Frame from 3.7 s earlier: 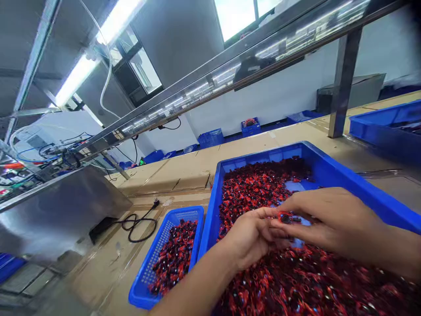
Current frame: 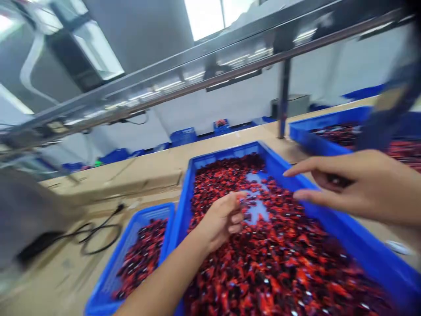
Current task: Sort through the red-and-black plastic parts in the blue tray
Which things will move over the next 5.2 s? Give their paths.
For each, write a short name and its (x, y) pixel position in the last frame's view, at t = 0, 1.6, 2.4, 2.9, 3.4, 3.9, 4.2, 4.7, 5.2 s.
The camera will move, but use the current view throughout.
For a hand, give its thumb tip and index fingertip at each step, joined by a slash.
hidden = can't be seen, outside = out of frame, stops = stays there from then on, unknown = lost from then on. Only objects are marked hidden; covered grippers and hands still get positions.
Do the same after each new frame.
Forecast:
handful of red-and-black plastic parts: hidden hidden hidden (224, 209) (229, 215) (223, 219) (223, 219) (229, 219) (225, 212)
left hand: (241, 195)/(245, 199) (286, 272)/(274, 242) unknown
right hand: (290, 187)/(285, 173) outside (166, 199)/(182, 204) (221, 203)/(224, 188) (232, 198)/(234, 194) (235, 200)/(233, 192) (235, 193)/(235, 186) (224, 208)/(233, 203) (232, 184)/(242, 193)

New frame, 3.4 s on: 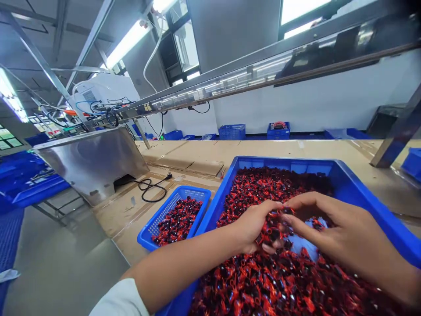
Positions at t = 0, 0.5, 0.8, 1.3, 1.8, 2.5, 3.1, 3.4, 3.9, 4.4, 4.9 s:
handful of red-and-black plastic parts: (271, 228) (267, 230) (266, 229) (271, 233) (269, 224) (274, 229) (272, 237) (273, 230) (277, 231) (283, 236) (274, 224)
small bunch of red-and-black plastic parts: hidden hidden hidden hidden (305, 209) (307, 217) (305, 213) (304, 211) (302, 218) (301, 228) (306, 217)
left hand: (283, 204)/(281, 221) (281, 204)/(277, 220) (280, 206)/(278, 221) (283, 206)/(279, 223) (277, 197)/(276, 217) (291, 200)/(284, 226) (289, 197)/(286, 237) (291, 199)/(285, 235) (303, 238)/(285, 252) (309, 240)/(289, 253) (303, 226)/(316, 241)
right hand: (285, 213)/(288, 209) (291, 218)/(289, 207) (293, 211)/(293, 202) (271, 219)/(280, 218) (291, 199)/(300, 214) (291, 203)/(298, 221) (284, 212)/(286, 212) (291, 199)/(304, 219) (280, 201)/(303, 225) (278, 209)/(301, 226) (284, 204)/(308, 228)

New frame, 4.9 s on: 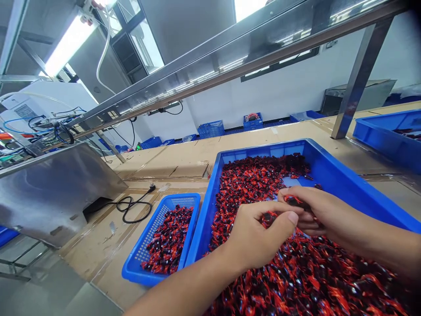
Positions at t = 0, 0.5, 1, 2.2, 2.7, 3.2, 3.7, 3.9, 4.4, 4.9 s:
handful of red-and-black plastic parts: (268, 219) (277, 221) (276, 223) (279, 224) (270, 224) (261, 220) (274, 231) (268, 229) (261, 221) (258, 221)
small bunch of red-and-black plastic parts: (296, 203) (312, 206) (324, 224) hidden (310, 198) (314, 194) (304, 219) (313, 210) (316, 212) hidden
left hand: (296, 214)/(310, 225) (304, 225)/(294, 233) (296, 232)/(287, 227) (301, 234)/(288, 201) (282, 190)/(277, 214) (266, 179)/(281, 206) (276, 191)/(289, 197) (268, 185)/(294, 208) (258, 180)/(286, 205) (249, 183)/(283, 202)
right hand: (274, 194)/(299, 213) (284, 189)/(295, 207) (287, 234)/(283, 223) (271, 201)/(292, 221) (284, 183)/(301, 204) (294, 167)/(292, 184) (273, 217)/(264, 218) (279, 209)/(266, 202) (293, 215)/(282, 204) unknown

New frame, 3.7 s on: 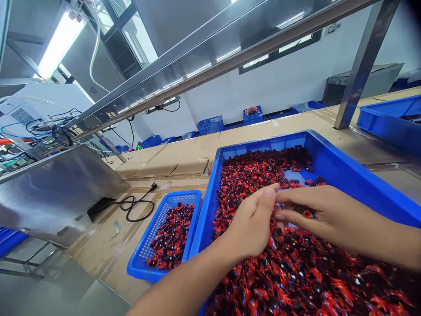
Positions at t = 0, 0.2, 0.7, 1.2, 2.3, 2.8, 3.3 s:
handful of red-and-black plastic parts: (275, 226) (269, 224) (262, 216) (259, 216) (248, 208) (251, 212) (252, 211)
small bunch of red-and-black plastic parts: (305, 212) (315, 203) (318, 205) hidden hidden (285, 213) (286, 202)
left hand: (277, 186)/(290, 191) (268, 179)/(295, 202) (258, 175)/(287, 199) (249, 178)/(284, 196) (241, 177)/(262, 184) (248, 179)/(265, 193) (247, 180)/(263, 191)
right hand: (273, 212)/(264, 213) (279, 203)/(266, 197) (294, 209)/(283, 199) unknown

